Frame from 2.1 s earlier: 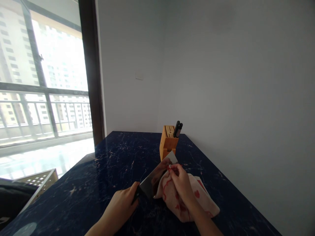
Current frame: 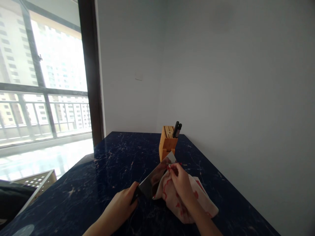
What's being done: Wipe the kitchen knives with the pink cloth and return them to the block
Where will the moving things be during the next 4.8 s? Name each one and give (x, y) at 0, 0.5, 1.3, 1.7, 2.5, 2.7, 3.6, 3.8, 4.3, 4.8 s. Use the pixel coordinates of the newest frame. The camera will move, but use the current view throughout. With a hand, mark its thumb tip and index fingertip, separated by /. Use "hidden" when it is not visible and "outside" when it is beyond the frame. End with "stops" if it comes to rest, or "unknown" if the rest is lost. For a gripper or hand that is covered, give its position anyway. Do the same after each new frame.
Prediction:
steel cleaver with black handle: (155, 178) (154, 174) (137, 153) (131, 156) (149, 170) (153, 178) (155, 186) stops
left hand: (136, 197)/(141, 192) (137, 195)/(140, 194) (123, 175)/(118, 179) (129, 173)/(128, 179) (137, 193)/(137, 186) (139, 201)/(139, 194) (141, 207)/(136, 199) stops
right hand: (171, 168)/(169, 168) (153, 191)/(148, 191) (156, 185)/(152, 184) (157, 183)/(154, 183) (159, 185)/(155, 183) (160, 181)/(157, 180) (155, 184)/(151, 180) (159, 180)/(153, 176) (157, 183)/(149, 175) (156, 185)/(148, 174)

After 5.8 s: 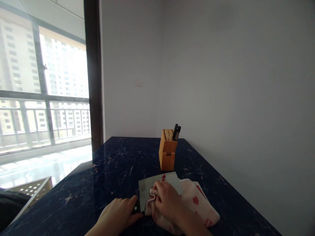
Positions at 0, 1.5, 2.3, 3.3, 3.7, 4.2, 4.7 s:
right hand: (161, 197)/(154, 194) (166, 180)/(160, 175) (167, 190)/(165, 185) (163, 197)/(159, 185) (166, 200)/(165, 187) (156, 202)/(150, 200) (147, 206)/(142, 206)

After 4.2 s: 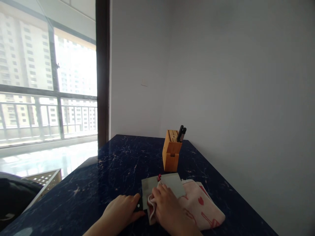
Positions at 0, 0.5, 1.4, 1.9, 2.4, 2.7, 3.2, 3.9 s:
steel cleaver with black handle: (158, 185) (160, 188) (162, 187) (165, 187) (162, 187) (161, 187) (160, 187) (153, 186)
pink patterned cloth: (194, 205) (191, 204) (191, 203) (189, 203) (187, 204) (188, 204) (188, 207) (191, 205)
right hand: (159, 202)/(153, 199) (150, 205)/(145, 205) (152, 192)/(145, 189) (149, 192)/(142, 181) (152, 200)/(145, 198) (153, 205)/(147, 203) (152, 208)/(146, 206) (168, 190)/(162, 187)

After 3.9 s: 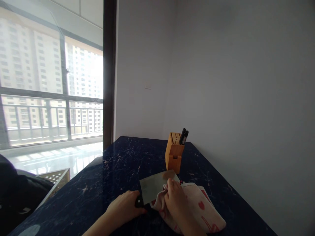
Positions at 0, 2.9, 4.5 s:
steel cleaver with black handle: (156, 186) (122, 199) (123, 193)
left hand: (143, 210)/(140, 202) (154, 194)/(156, 188) (147, 191)/(144, 215)
right hand: (171, 191)/(165, 188) (157, 193)/(155, 190) (166, 185)/(160, 181)

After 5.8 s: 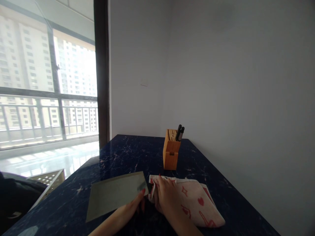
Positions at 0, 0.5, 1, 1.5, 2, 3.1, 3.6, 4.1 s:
steel cleaver with black handle: (118, 193) (118, 194) (119, 195) (118, 194) (118, 195) (117, 195) (105, 180) (121, 178)
right hand: (160, 184)/(156, 181) (162, 182)/(157, 183) (170, 179)/(167, 180) (164, 186)/(159, 185) (158, 188)/(153, 187) (156, 190)/(152, 189) (161, 190)/(160, 183) (156, 188)/(153, 181)

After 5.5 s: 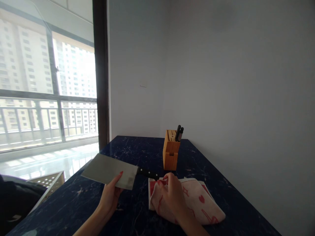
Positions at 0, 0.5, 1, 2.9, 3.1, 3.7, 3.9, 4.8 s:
steel cleaver with black handle: (114, 172) (122, 174) (130, 181) (131, 186) (131, 187) (129, 179) (118, 177) (156, 147)
pink patterned cloth: (189, 200) (190, 200) (191, 200) hidden (192, 200) (195, 203) (192, 202) (176, 201)
left hand: (123, 174)/(121, 168) (132, 179)/(130, 172) (144, 187)/(146, 180) (149, 195)/(152, 189) (149, 194)/(151, 188) (144, 188)/(144, 186) (134, 180)/(132, 174) (142, 183)/(149, 181)
right hand: (162, 181)/(164, 180) (163, 186)/(162, 189) (164, 178)/(162, 176) unknown

